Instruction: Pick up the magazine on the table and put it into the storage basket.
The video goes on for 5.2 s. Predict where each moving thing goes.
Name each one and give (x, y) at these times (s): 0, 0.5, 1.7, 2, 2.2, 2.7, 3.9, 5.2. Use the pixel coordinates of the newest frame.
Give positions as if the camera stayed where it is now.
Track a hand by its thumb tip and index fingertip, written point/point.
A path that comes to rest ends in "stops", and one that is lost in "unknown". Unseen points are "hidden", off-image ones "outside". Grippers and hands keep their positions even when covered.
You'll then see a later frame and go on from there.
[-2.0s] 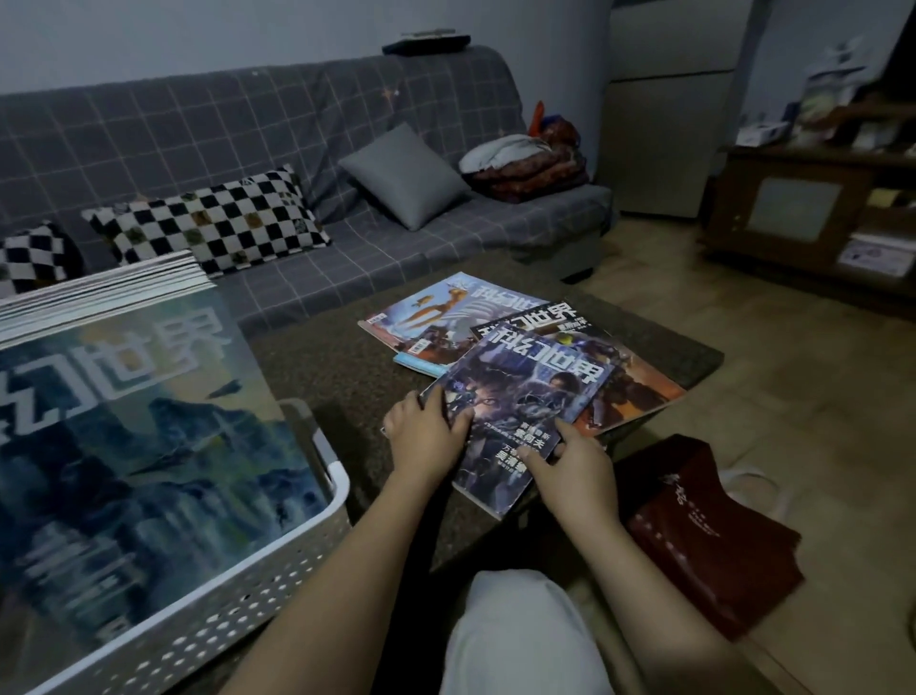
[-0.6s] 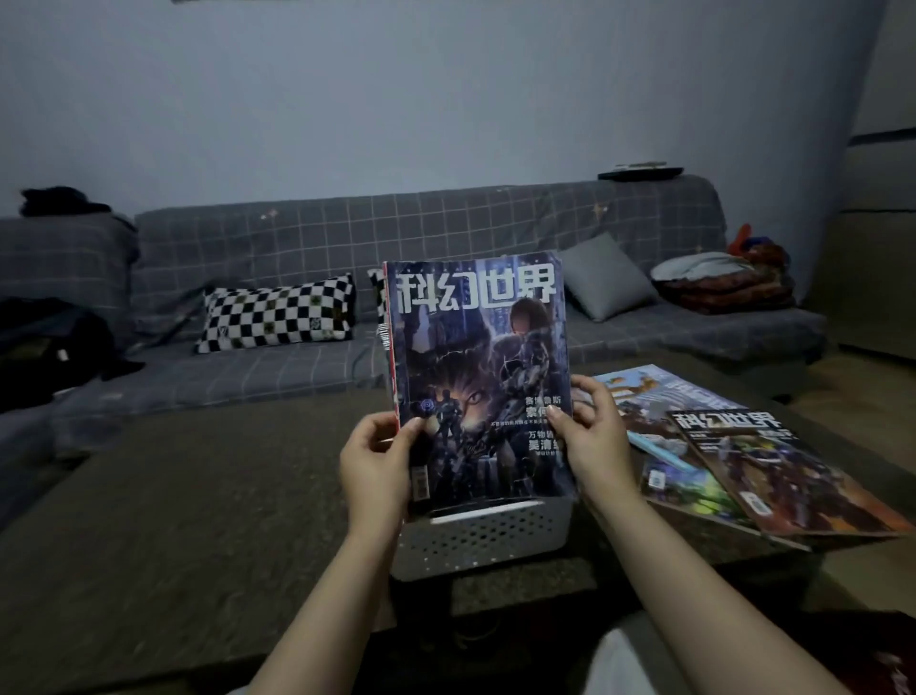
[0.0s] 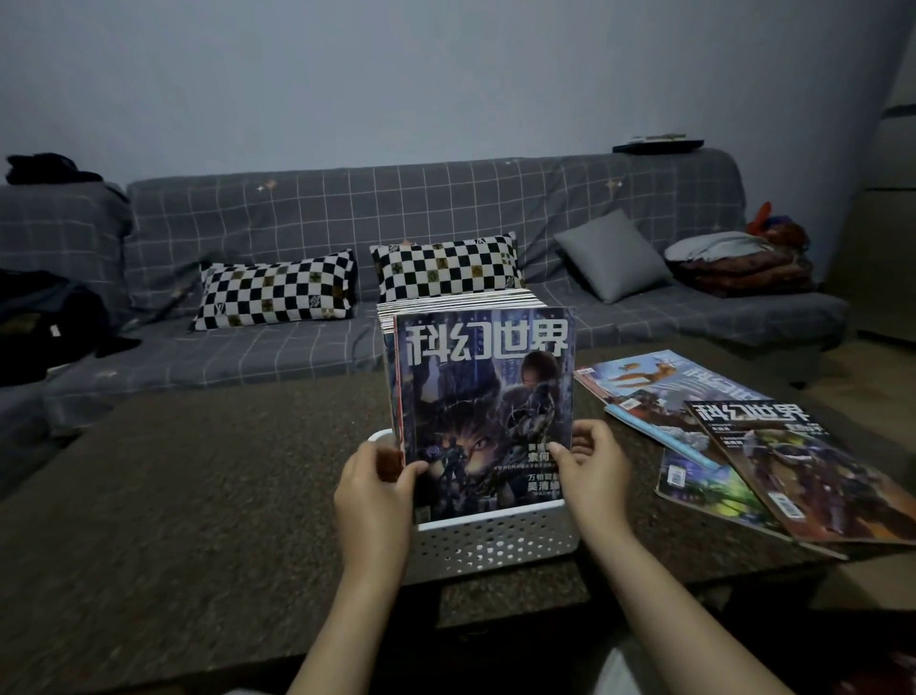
dark purple magazine with monster cover: (487, 416) (480, 418) (438, 428) (438, 428) (438, 428) (438, 428) hidden hidden
brown magazine with armored soldier cover: (801, 467) (801, 467) (801, 467) (811, 467) (800, 468) (799, 462) (469, 371) (481, 424)
left hand: (423, 463)/(401, 465) (409, 459)/(400, 440) (742, 483)/(719, 464) (780, 477)/(768, 471) (775, 465)/(760, 470) (766, 472)/(762, 461) (397, 414)/(380, 384) (442, 457)/(385, 416)
right hand: (552, 442)/(564, 427) (553, 440)/(565, 417) (794, 495)/(796, 484) (814, 497)/(823, 487) (806, 491)/(831, 477) (827, 507)/(854, 487) (538, 396)/(549, 377) (538, 438)/(561, 406)

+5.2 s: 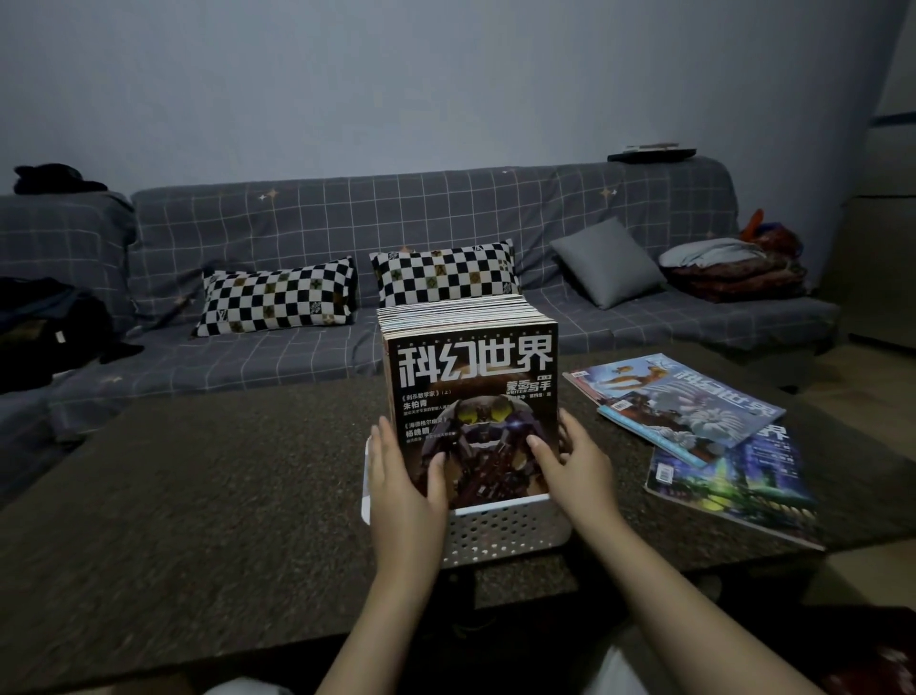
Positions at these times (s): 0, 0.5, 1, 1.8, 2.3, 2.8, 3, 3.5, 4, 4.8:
lavender magazine with white shell cover: (690, 414) (690, 414) (712, 402) (726, 413) (699, 400) (512, 369) (480, 371) (479, 423) stops
left hand: (439, 452)/(385, 414) (614, 449)/(605, 416) (664, 397)/(656, 389) (673, 396)/(665, 390) (631, 403)/(617, 393) (434, 403)/(428, 385) (420, 414)/(408, 403) (417, 464)/(389, 420) (420, 430)/(377, 389) (427, 393)/(404, 362)
right hand: (530, 435)/(553, 406) (656, 436)/(660, 410) (703, 419)/(714, 413) (739, 445)/(764, 435) (751, 443)/(780, 411) (580, 396)/(597, 371) (549, 388)/(564, 365) (544, 439)/(554, 422) (519, 414)/(536, 395) (507, 379)/(509, 362)

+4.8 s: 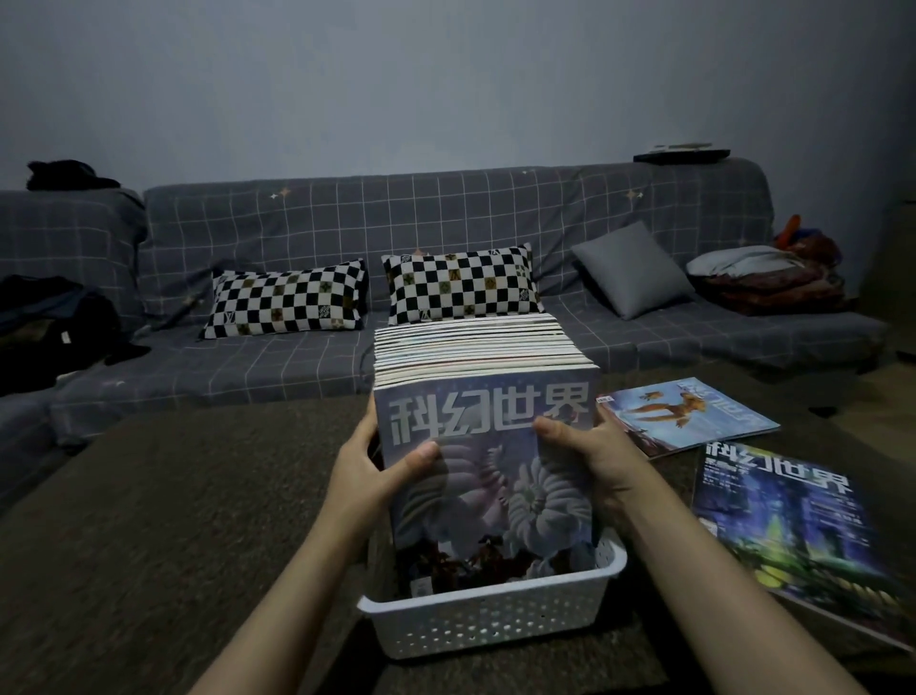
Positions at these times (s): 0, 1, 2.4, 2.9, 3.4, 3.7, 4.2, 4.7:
lavender magazine with white shell cover: (491, 480) (484, 479) (453, 463) stops
light blue magazine with orange robot cover: (681, 414) (681, 414) (681, 414) (681, 414) (679, 413) (684, 417) (723, 401) (815, 402)
left hand: (432, 448)/(409, 402) (427, 449)/(391, 405) (628, 525)/(609, 465) (737, 456)/(712, 440) (666, 400)/(642, 391) (681, 404)/(625, 392) (682, 381)/(662, 384) (729, 388)/(701, 392)
right hand: (530, 434)/(530, 403) (518, 451)/(510, 448) (662, 486)/(662, 449) (771, 474)/(764, 460) (703, 429)/(710, 413) (707, 431)/(718, 419) (751, 441)/(760, 421) (890, 448)/outside

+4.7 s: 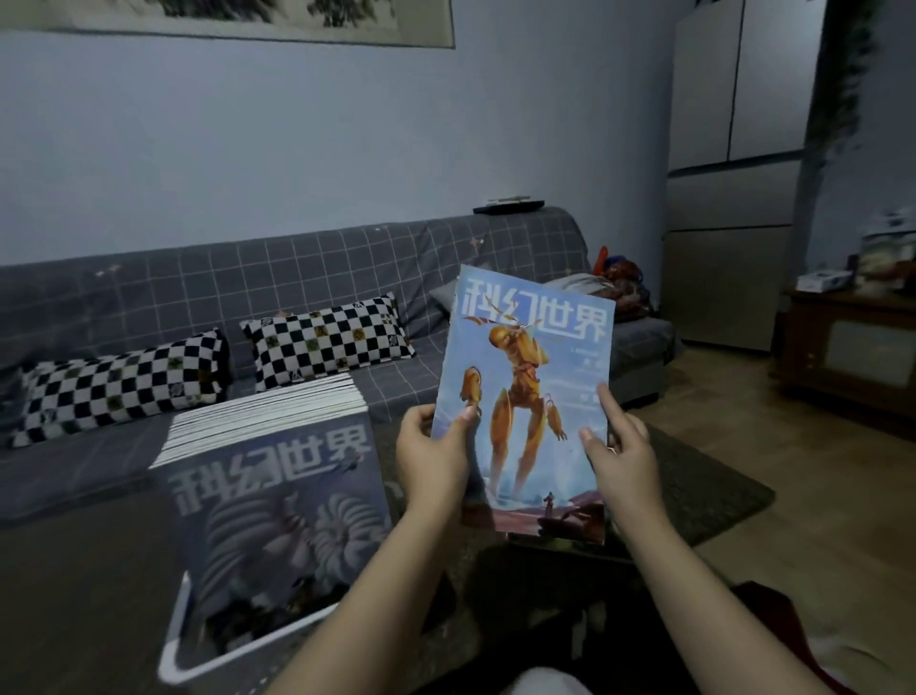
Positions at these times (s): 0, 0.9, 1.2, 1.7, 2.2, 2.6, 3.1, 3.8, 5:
light blue magazine with orange robot cover: (525, 401) (271, 487) (292, 521) (291, 529) (280, 533) (280, 533) (280, 533) (280, 533) hidden
blue-green magazine with glowing city cover: (578, 499) (578, 499) (578, 499) (578, 499) (578, 499) (578, 499) (576, 497) (544, 499) (308, 495)
left hand: (469, 403)/(452, 409) (180, 547)/(145, 509) (205, 590)/(171, 559) (199, 593)/(183, 575) (302, 578)/(289, 555) (500, 536)/(495, 512) (534, 505)/(513, 504) (484, 531)/(479, 531) (213, 594)/(174, 558)
right hand: (583, 423)/(599, 379) (353, 479)/(363, 456) (371, 526)/(391, 485) (367, 527)/(389, 487) (399, 533)/(413, 491) (557, 525)/(564, 503) (606, 529)/(630, 521) (595, 542)/(600, 537) (366, 531)/(383, 505)

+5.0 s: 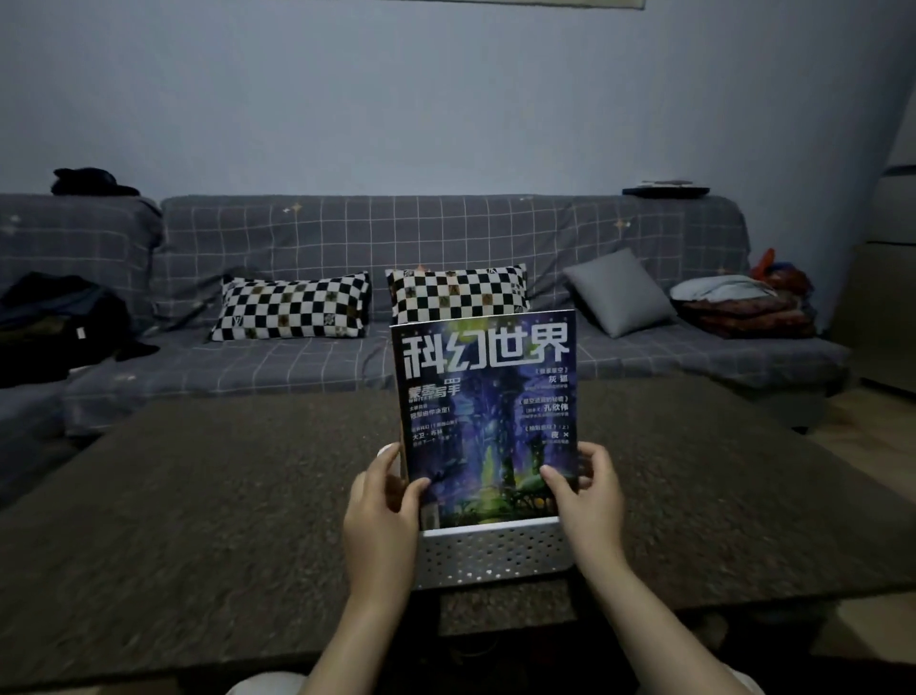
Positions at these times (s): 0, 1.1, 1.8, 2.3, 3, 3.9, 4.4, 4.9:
blue-green magazine with glowing city cover: (490, 421) (489, 444) (505, 433) (592, 386) (676, 335) (691, 324) stops
white perforated storage basket: (492, 553) (492, 553) (502, 534) (590, 461) (674, 393) (687, 379) stops
left hand: (419, 477)/(395, 439) (408, 484)/(399, 464) (447, 472)/(425, 448) (552, 414)/(531, 387) (645, 356)/(620, 340) (660, 357)/(633, 360) (663, 357)/(649, 356) (657, 360)/(643, 358)
right hand: (543, 465)/(564, 446) (543, 476)/(565, 460) (561, 467)/(594, 455) (638, 413)/(653, 415) (708, 358)/(726, 367) (733, 350)/(725, 371) (733, 351)/(728, 372) (734, 359)/(732, 377)

